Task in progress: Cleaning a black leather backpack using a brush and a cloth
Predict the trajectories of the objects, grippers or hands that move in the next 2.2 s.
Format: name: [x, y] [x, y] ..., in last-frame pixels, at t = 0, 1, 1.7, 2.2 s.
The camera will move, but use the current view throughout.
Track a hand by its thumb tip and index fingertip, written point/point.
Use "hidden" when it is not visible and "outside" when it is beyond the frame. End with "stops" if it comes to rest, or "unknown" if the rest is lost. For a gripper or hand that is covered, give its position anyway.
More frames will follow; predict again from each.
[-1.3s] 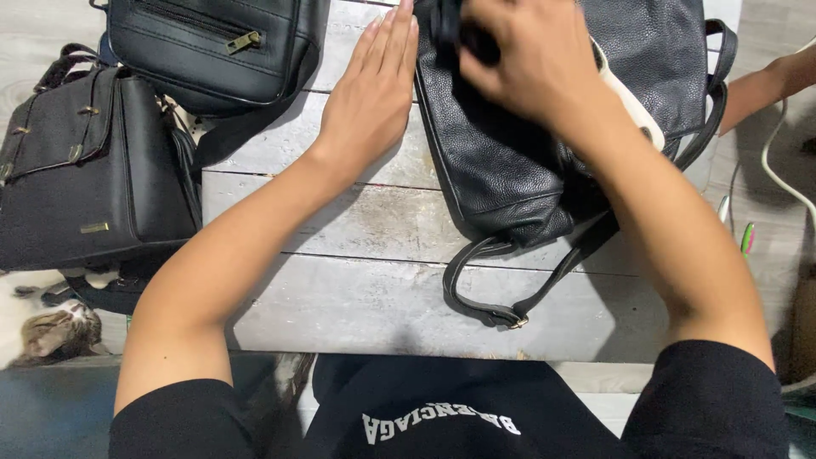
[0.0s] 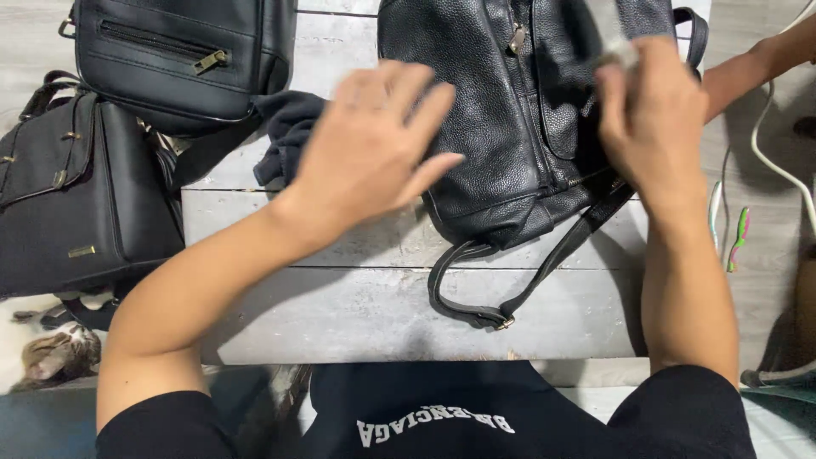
black pebbled leather backpack: [523, 108] [514, 114] [507, 104] [499, 128]
white-handled brush with black bristles: [613, 45] [599, 87] [663, 19] [629, 63]
left hand: [465, 157]/[439, 89] [466, 163]/[432, 150] [438, 86]/outside [415, 82]/[418, 53]
right hand: [611, 70]/[631, 58] [579, 125]/[627, 121] [616, 29]/[672, 48] [609, 92]/[662, 103]

